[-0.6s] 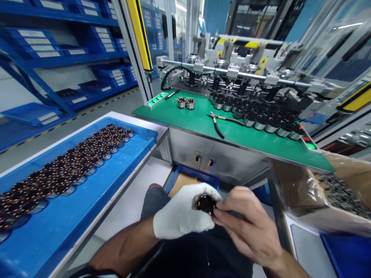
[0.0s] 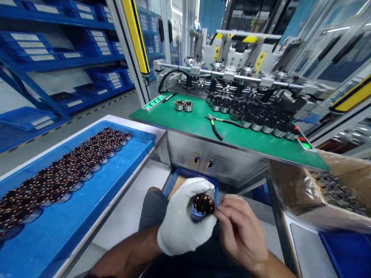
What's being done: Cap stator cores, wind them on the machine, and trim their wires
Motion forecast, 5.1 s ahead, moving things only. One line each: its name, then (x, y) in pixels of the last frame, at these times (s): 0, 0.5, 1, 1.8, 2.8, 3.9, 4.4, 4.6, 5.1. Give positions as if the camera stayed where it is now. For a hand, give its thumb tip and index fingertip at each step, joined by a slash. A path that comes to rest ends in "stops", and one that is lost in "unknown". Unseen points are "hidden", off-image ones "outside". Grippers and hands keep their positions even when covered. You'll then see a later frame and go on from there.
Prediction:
copper-wound stator core: (203, 205) (210, 200) (210, 210) (204, 192) (213, 204) (178, 186) (182, 187) (185, 189) (185, 190)
cutting pliers with green-black handles: (218, 124) (218, 124) (218, 124) (218, 124) (218, 124) (216, 129) (214, 218) (212, 222) (210, 221)
left hand: (213, 211)/(212, 189) (205, 199)/(209, 210) (203, 191)/(214, 213) (208, 211)/(211, 191) (213, 227)/(213, 208) (183, 195)/(178, 176) (184, 189)/(184, 179) (186, 192)/(186, 180) (186, 193)/(189, 183)
right hand: (222, 211)/(216, 213) (226, 205)/(222, 209) (228, 205)/(224, 210) (226, 199)/(221, 202) (225, 191)/(226, 201) (212, 137)/(215, 125) (219, 234)/(211, 205) (219, 240)/(208, 207) (215, 238)/(204, 206)

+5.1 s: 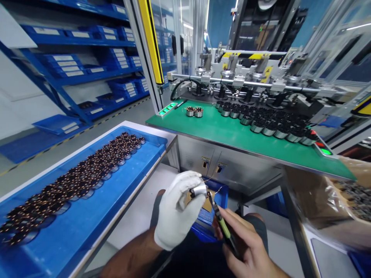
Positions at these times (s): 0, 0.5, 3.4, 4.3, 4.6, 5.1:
copper-wound stator core: (190, 111) (190, 111) (190, 111) (186, 120) (194, 136) (225, 171)
cutting pliers with green-black handles: (223, 222) (227, 223) (223, 127) stops
left hand: (199, 194)/(201, 184) (204, 201)/(198, 178) (164, 132)/(160, 123) (190, 120)/(188, 116) (198, 140)/(196, 137) (210, 177)/(226, 173)
right hand: (228, 241)/(216, 208) (234, 263)/(224, 212) outside/(208, 268) (219, 212)/(209, 204) (212, 188)/(205, 181) (230, 184)/(225, 185)

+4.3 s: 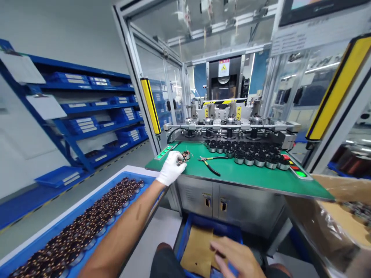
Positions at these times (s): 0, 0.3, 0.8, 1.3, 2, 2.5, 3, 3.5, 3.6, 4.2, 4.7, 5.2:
copper-wound stator core: (180, 160) (188, 174) (213, 203) (204, 211) (206, 222) (210, 233) (210, 236) (204, 232) (202, 231) (205, 239) (201, 241) (202, 247)
left hand: (184, 160)/(182, 157) (190, 177)/(188, 175) (202, 213)/(213, 206) (214, 237)/(206, 213) (218, 237)/(208, 204) (216, 242)/(212, 213) (219, 252)/(217, 222) (213, 244)/(213, 221) (213, 243)/(211, 219) (216, 252)/(216, 231) (211, 253)/(214, 237) (214, 265)/(219, 248)
right hand: (215, 253)/(204, 244) (204, 224)/(199, 218) (215, 216)/(214, 219) (215, 259)/(221, 271) (224, 229)/(227, 242) (230, 225)/(231, 229) (236, 232)/(238, 225) (230, 237)/(230, 242) (224, 247)/(226, 237) (220, 239)/(223, 248) (230, 237)/(225, 237) (227, 263)/(220, 258)

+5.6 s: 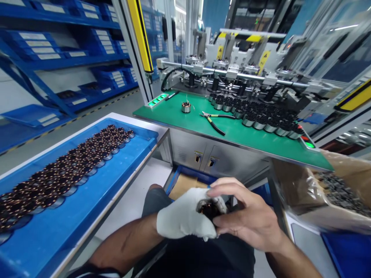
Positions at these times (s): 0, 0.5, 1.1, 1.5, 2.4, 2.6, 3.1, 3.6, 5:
copper-wound stator core: (209, 209) (207, 201) (214, 196) (214, 193) (210, 199) (213, 186) (210, 195) (212, 191) (180, 178)
cutting pliers with green-black handles: (214, 120) (214, 120) (214, 120) (214, 120) (214, 120) (214, 120) (214, 120) (214, 120) (221, 144)
left hand: (222, 229)/(222, 216) (212, 210)/(219, 191) (196, 176)/(208, 201) (209, 209)/(205, 187) (205, 179)/(214, 201) (214, 206)/(219, 180) (205, 179)/(219, 207) (215, 210)/(217, 187) (182, 182)/(181, 172)
right hand: (219, 228)/(214, 227) (223, 213)/(219, 211) (232, 201)/(228, 208) (231, 187)/(227, 198) (228, 200)/(225, 205) (231, 191)/(229, 195) (227, 193)/(225, 199) (222, 177)/(224, 190) (228, 156)/(220, 139)

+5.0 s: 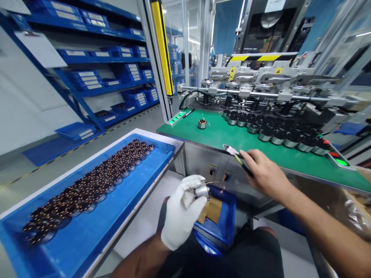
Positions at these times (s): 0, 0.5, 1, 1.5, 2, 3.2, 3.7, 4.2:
copper-wound stator core: (201, 192) (211, 195) (211, 197) (213, 197) (213, 203) (94, 218) (68, 222) hidden
cutting pliers with green-black handles: (239, 159) (239, 235) (235, 231) (241, 233) (237, 234) hidden hidden (234, 137)
left hand: (203, 196)/(202, 185) (213, 199)/(212, 188) (213, 202)/(211, 190) (217, 209)/(212, 186) (216, 213)/(215, 193) (99, 223)/(103, 209) (75, 222)/(73, 215) (120, 192)/(122, 182)
right hand: (246, 171)/(237, 154) (244, 257)/(232, 215) (241, 253)/(227, 215) (249, 277)/(237, 222) (246, 271)/(235, 220) unknown

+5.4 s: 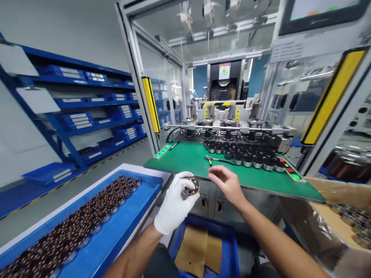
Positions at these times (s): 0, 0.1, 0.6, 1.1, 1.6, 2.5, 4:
copper-wound stator core: (191, 186) (192, 197) (199, 211) (201, 220) (205, 228) (209, 245) (205, 243)
left hand: (193, 193)/(192, 190) (193, 204)/(195, 201) (201, 222)/(202, 214) (209, 239)/(202, 217) (211, 236)/(202, 205) (211, 254)/(211, 218) (212, 246)/(215, 240)
right hand: (207, 174)/(207, 173) (206, 197)/(205, 196) (214, 239)/(217, 245) (207, 268)/(215, 274) (220, 236)/(219, 242) (215, 221)/(217, 229) (220, 237)/(221, 249)

